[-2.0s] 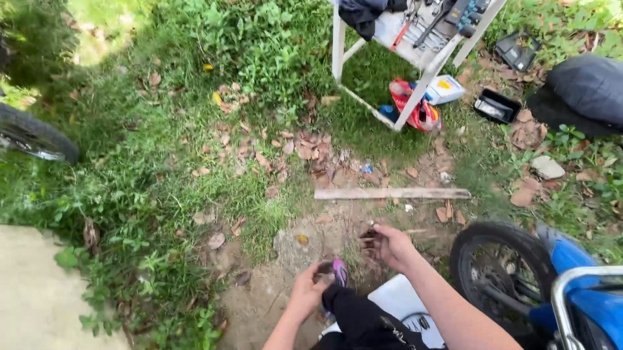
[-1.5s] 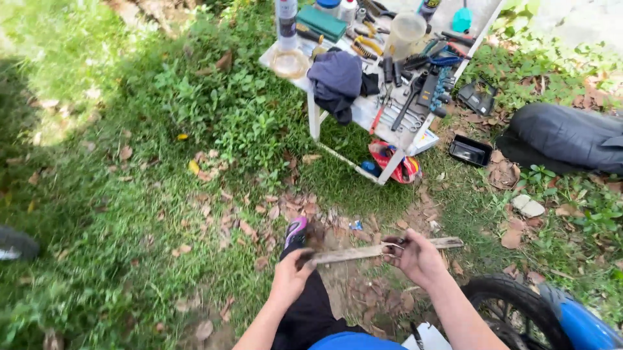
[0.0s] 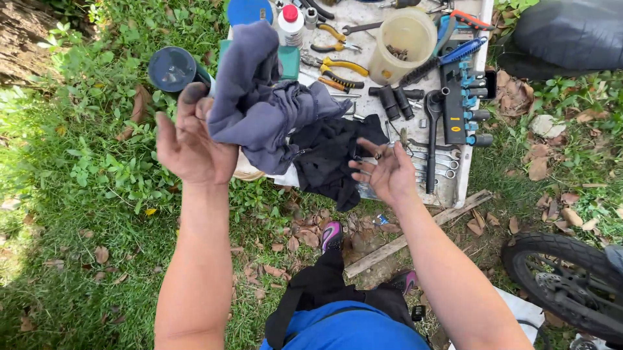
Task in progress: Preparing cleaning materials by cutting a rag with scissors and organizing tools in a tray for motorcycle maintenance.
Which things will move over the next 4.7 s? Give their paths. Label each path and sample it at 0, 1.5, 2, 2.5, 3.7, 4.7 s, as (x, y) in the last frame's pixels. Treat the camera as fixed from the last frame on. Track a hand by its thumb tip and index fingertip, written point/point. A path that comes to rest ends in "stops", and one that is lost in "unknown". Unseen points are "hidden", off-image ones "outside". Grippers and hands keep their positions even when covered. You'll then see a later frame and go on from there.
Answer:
purple-grey rag: (261, 102) (311, 147) (312, 156) stops
black rag: (336, 156) hidden hidden outside (457, 230) (312, 264)
left hand: (156, 112)/(195, 83) (303, 151)/(301, 130) (465, 213)/(480, 186) (547, 218)/(579, 212) (435, 257)/(427, 268) (282, 289)/(301, 280)

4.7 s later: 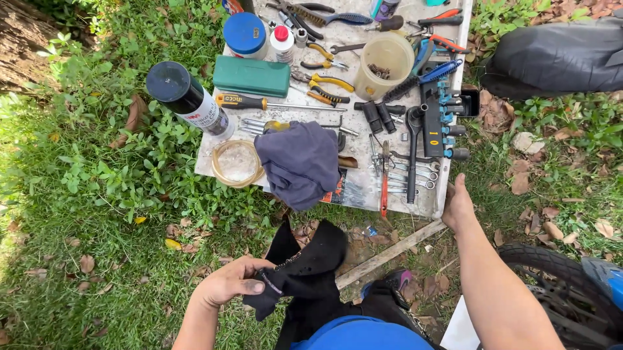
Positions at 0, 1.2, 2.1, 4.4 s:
black rag: (297, 267) (335, 255) (392, 305) outside
left hand: (264, 288)/(284, 281) (316, 257)/(318, 237) (386, 302)/(398, 286) outside
right hand: (462, 174)/(437, 182) (436, 196)/(429, 201) outside/(439, 348) outside

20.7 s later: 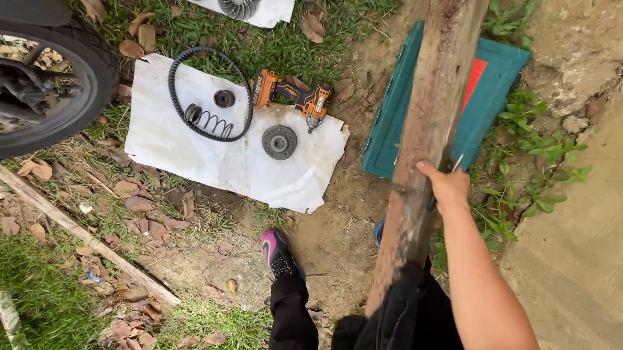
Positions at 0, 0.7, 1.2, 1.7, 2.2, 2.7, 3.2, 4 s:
black rag: hidden hidden hidden (329, 324) outside hidden hidden hidden
thick weathered wooden beam: (433, 126) (418, 100) (432, 93) (447, 101) stops
dark-handled scissors: (456, 167) hidden hidden (480, 267) outside outside hidden hidden
right hand: (416, 164)/(445, 165) (408, 77)/(467, 73) (417, 77)/(475, 71) (458, 238)/(446, 228) outside outside unknown

